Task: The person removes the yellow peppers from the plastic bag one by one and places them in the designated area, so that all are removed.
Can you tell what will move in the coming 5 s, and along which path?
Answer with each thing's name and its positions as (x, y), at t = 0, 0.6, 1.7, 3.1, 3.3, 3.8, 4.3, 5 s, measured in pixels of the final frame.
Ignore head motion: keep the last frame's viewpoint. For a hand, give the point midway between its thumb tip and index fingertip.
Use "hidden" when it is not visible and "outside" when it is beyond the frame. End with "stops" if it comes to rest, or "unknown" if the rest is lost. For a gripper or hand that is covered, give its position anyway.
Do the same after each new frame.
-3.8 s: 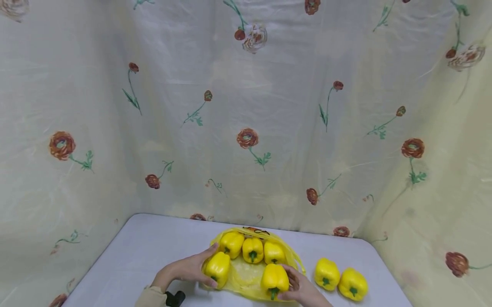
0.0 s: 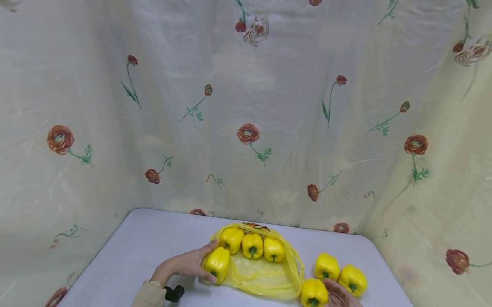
right hand: (324, 278) (322, 274) (307, 257) (253, 248) (246, 249) (237, 251) (233, 253) (229, 253)

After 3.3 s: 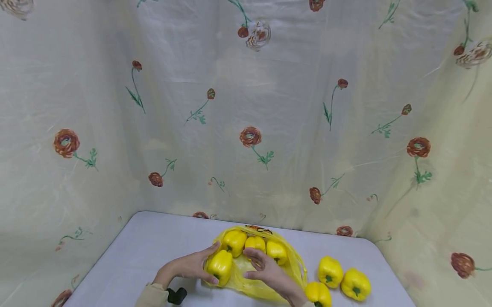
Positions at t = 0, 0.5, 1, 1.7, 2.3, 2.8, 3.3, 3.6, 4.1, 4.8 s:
yellow bell pepper: (220, 267) (220, 267) (220, 267) (220, 265) (219, 264) (220, 264) (222, 266) (225, 266) (227, 268) (233, 270)
right hand: (249, 252) (240, 254) (236, 256) (232, 256) (230, 256) (230, 255) (232, 255) (235, 256) (238, 257) (243, 258)

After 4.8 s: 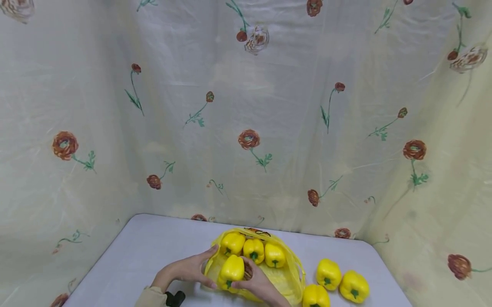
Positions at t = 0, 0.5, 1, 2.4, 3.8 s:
yellow bell pepper: (231, 272) (241, 272) (254, 276) (302, 289) hidden
right hand: (241, 261) (249, 261) (261, 264) (308, 274) unknown

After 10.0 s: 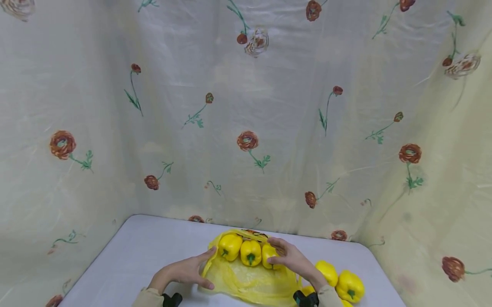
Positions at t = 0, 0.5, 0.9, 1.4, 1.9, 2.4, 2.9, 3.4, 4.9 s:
yellow bell pepper: (271, 256) (272, 255) (271, 255) (270, 262) (269, 265) (269, 265) (267, 267) (267, 269) (270, 271)
right hand: (271, 240) (273, 238) (274, 238) (273, 246) (272, 249) (271, 252) (271, 255) (271, 257) (273, 258)

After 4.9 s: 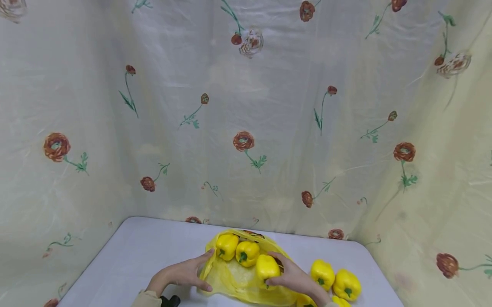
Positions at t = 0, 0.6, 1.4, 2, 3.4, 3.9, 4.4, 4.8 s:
yellow bell pepper: (268, 270) (283, 273) (311, 276) (344, 282) hidden hidden (366, 303) (366, 303)
right hand: (270, 258) (284, 259) (310, 262) (341, 268) unknown

